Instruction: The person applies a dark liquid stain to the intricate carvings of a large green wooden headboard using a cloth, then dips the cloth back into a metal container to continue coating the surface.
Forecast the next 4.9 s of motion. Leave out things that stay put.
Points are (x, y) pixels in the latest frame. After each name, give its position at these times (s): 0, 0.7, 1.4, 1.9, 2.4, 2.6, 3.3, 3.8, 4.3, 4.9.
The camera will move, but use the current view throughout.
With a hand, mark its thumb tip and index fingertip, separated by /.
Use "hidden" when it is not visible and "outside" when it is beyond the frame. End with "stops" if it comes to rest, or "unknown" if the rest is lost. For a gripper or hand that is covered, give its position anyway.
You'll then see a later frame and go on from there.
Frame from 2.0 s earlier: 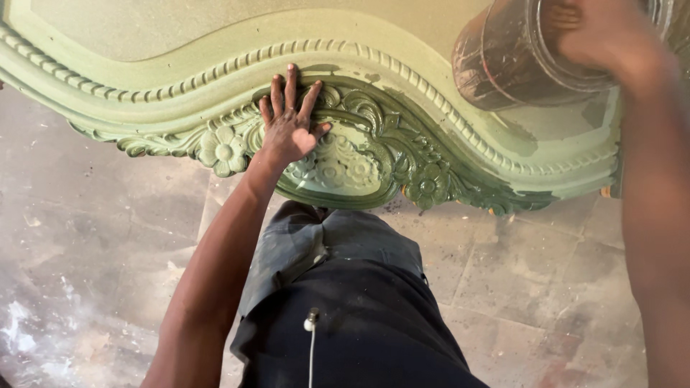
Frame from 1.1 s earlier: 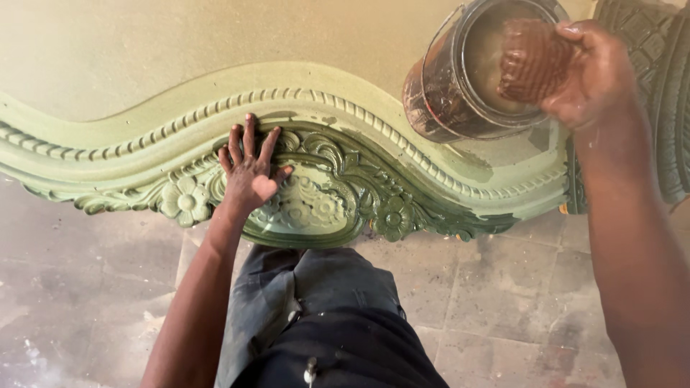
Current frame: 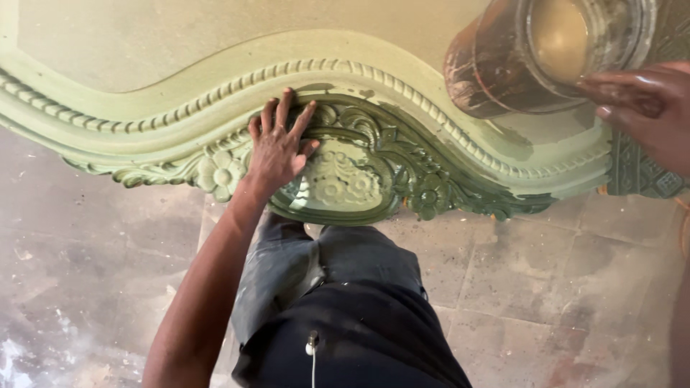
stain-soaked reddish-brown cloth: (625, 97) (304, 143) (283, 147) (278, 144) (277, 147) (281, 138) (269, 152) (270, 152) (291, 152) (291, 156)
left hand: (315, 146)/(311, 102) (238, 149)/(237, 118) (228, 134)/(217, 106) (213, 141)/(212, 122) (208, 144)/(204, 126) (209, 144)/(205, 126) (206, 143)/(204, 126) stops
right hand: (597, 108)/(589, 85) (316, 162)/(299, 138) (296, 165)/(282, 137) (300, 162)/(278, 136) (295, 168)/(269, 143) (298, 159)/(276, 133) (288, 172)/(262, 148) (295, 172)/(272, 150) (313, 169)/(289, 148) (305, 174)/(283, 155)

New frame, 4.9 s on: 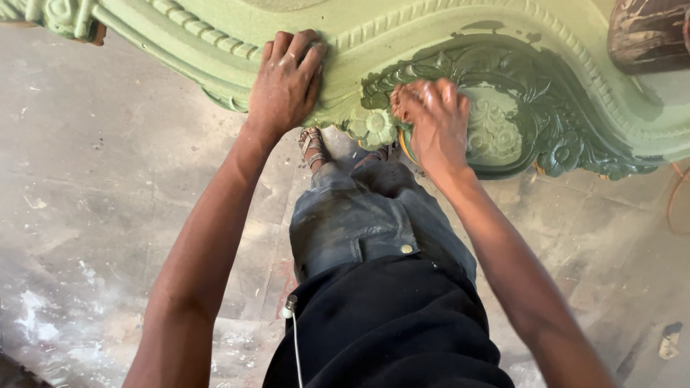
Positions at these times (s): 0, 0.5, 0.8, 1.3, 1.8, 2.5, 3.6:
stain-soaked reddish-brown cloth: (403, 100) (415, 118) (430, 105) (422, 95) (432, 96) (477, 80) (454, 100)
left hand: (317, 70)/(321, 48) (319, 71)/(322, 47) (319, 69)/(322, 47) (320, 69)/(323, 48) (319, 69)/(324, 48) (321, 71)/(325, 53) (336, 76)/(344, 45)
right hand: (415, 122)/(394, 98) (432, 144)/(409, 120) (435, 138)/(422, 111) (435, 125)/(418, 95) (445, 126)/(426, 95) (477, 104)/(465, 77) (463, 129)/(453, 95)

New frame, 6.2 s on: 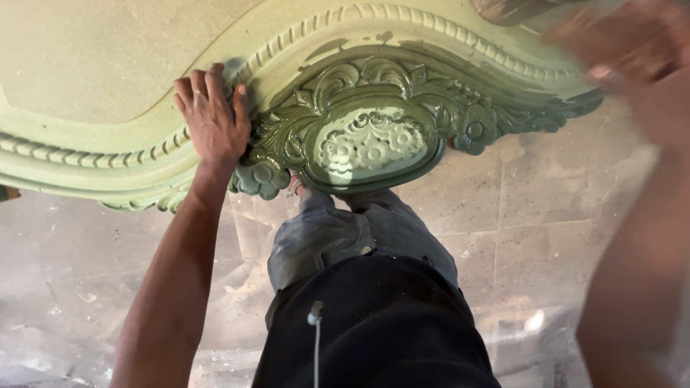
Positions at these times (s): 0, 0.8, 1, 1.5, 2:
stain-soaked reddish-brown cloth: (615, 45) (356, 148) (393, 126) (407, 136) (407, 133)
left hand: (242, 84)/(220, 66) (238, 88)/(224, 80) (242, 90)/(223, 83) (244, 90)/(226, 84) (241, 91)/(228, 88)
right hand: (627, 49)/outside (376, 162)/(352, 158) (411, 135)/(384, 122) (418, 155)/(399, 131) (431, 157)/(407, 134)

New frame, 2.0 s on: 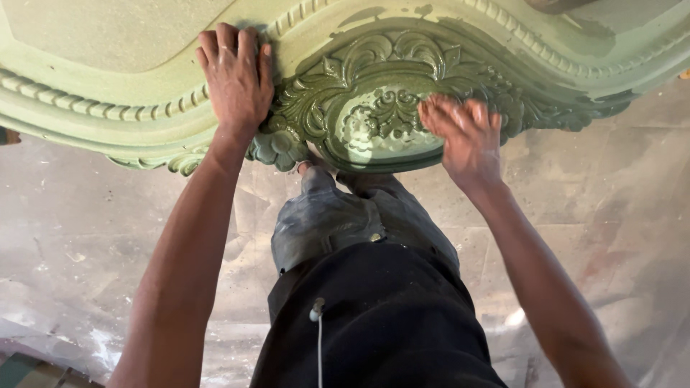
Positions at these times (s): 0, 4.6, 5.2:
stain-soaked reddish-brown cloth: (433, 112) (353, 102) (380, 84)
left hand: (264, 49)/(250, 44) (258, 47)/(253, 32) (260, 45)/(252, 30)
right hand: (455, 139)/(433, 113) (368, 114)/(347, 103) (382, 113)/(372, 101)

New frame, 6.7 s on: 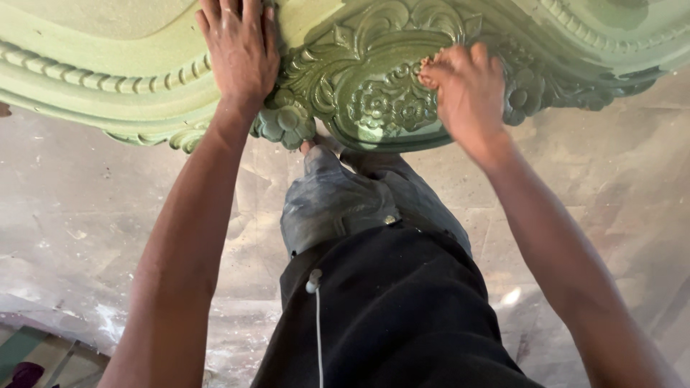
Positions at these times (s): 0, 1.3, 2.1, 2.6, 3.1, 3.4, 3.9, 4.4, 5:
stain-soaked reddish-brown cloth: (429, 72) (416, 127) (408, 128) (369, 120) (366, 102) (361, 53) (443, 75) (464, 53) (471, 16)
right hand: (444, 85)/(430, 73) (416, 144)/(411, 125) (400, 134)/(397, 125) (364, 130)/(359, 115) (366, 111)/(359, 96) (387, 70)/(365, 50) (447, 94)/(444, 71) (469, 73)/(466, 52) (477, 34)/(471, 17)

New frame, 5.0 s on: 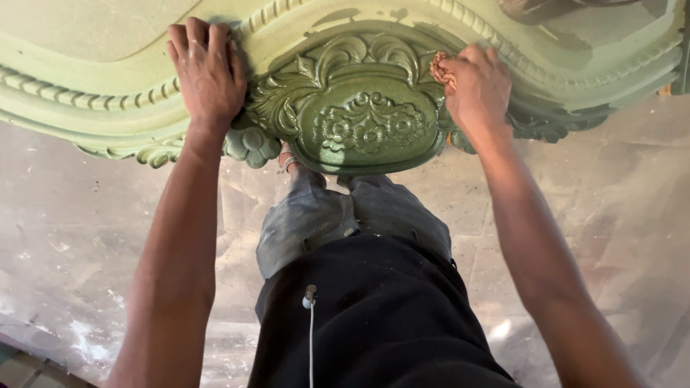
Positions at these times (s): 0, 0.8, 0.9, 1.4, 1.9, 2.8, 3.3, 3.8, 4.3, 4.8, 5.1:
stain-soaked reddish-brown cloth: (443, 69) (420, 47) (410, 45) (386, 54) (380, 57) (381, 42) (376, 44) (510, 49) (550, 140) (460, 77) (454, 75)
left hand: (229, 50)/(224, 42) (235, 49)/(226, 40) (233, 50)/(225, 38) (234, 50)/(226, 38) (234, 51)/(225, 41) (240, 48)/(228, 41) (239, 50)/(229, 40) (241, 48)/(229, 39) (233, 36)/(227, 27) (399, 49)/(410, 28) (402, 55)/(416, 31)
right hand: (449, 85)/(443, 69) (431, 60)/(420, 47) (419, 60)/(409, 44) (393, 70)/(390, 61) (399, 62)/(379, 49) (395, 50)/(378, 34) (391, 41)/(378, 36) (534, 47)/(522, 21) (593, 119)/(573, 107) (458, 89)/(461, 66) (463, 97)/(455, 67)

